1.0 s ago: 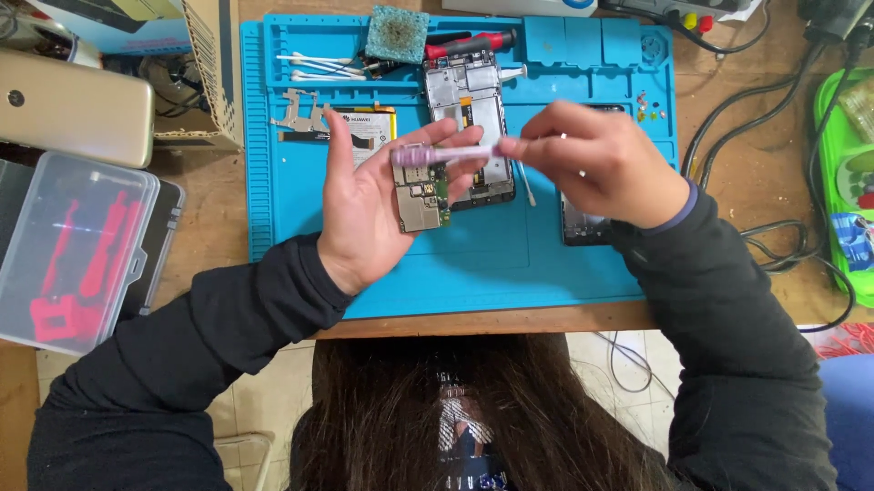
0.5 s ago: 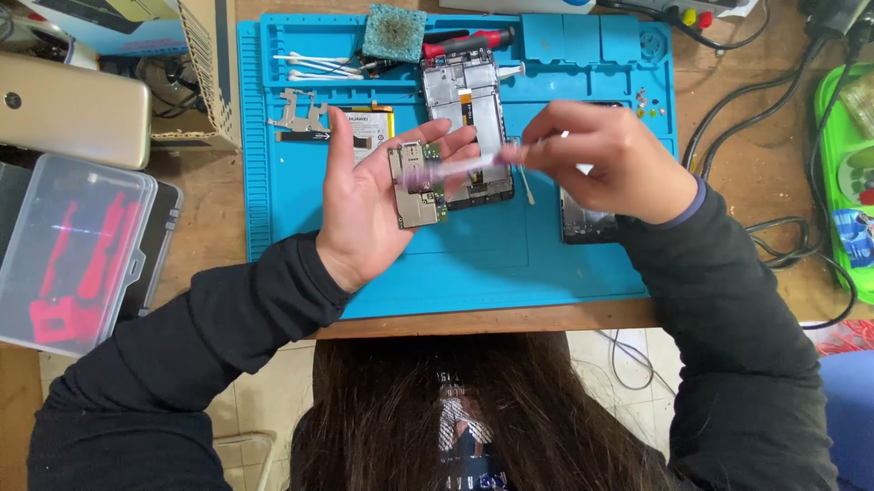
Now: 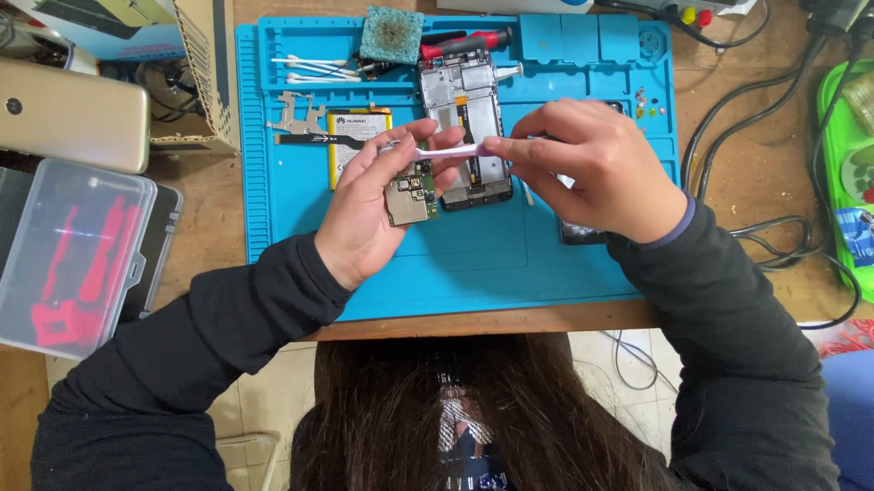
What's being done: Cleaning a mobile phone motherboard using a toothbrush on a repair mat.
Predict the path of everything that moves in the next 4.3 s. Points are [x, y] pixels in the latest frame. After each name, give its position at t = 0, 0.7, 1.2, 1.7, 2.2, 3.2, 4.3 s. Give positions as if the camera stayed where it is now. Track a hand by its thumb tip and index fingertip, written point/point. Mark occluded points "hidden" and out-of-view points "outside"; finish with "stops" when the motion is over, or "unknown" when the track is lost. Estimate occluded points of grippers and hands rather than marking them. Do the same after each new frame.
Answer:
purple and green toothbrush: [489, 146] [507, 151] [506, 156] [504, 155] [467, 127] [483, 141] [487, 140]
phone motherboard: [408, 187] [415, 188] [411, 190] [410, 189] [396, 170] stops
left hand: [412, 141]/[431, 125] [415, 138]/[440, 127] [414, 138]/[438, 135] [410, 134]/[437, 126] [386, 115]/[410, 110] [398, 121]/[416, 119] [396, 121]/[416, 123]
right hand: [511, 161]/[489, 147] outside [720, 460]/[547, 483] outside [678, 488]/outside [650, 469]/[593, 473] [478, 284]/[445, 265]

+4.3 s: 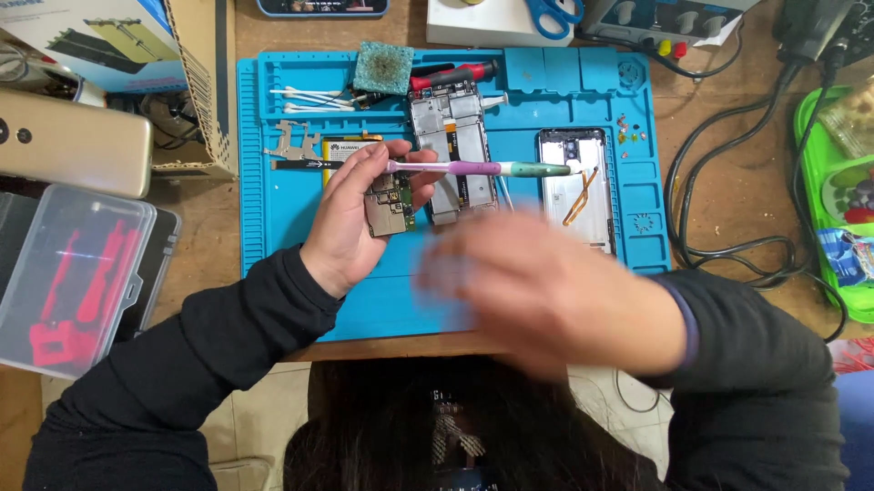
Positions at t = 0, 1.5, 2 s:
purple and green toothbrush: [472, 168] [520, 160] [510, 165]
phone motherboard: [388, 200] [405, 216] [407, 217]
left hand: [385, 150]/[404, 152] [356, 153]/[438, 152] [344, 153]/[443, 153]
right hand: [454, 310]/[423, 291] [546, 167]/[515, 156] [555, 166]/[500, 158]

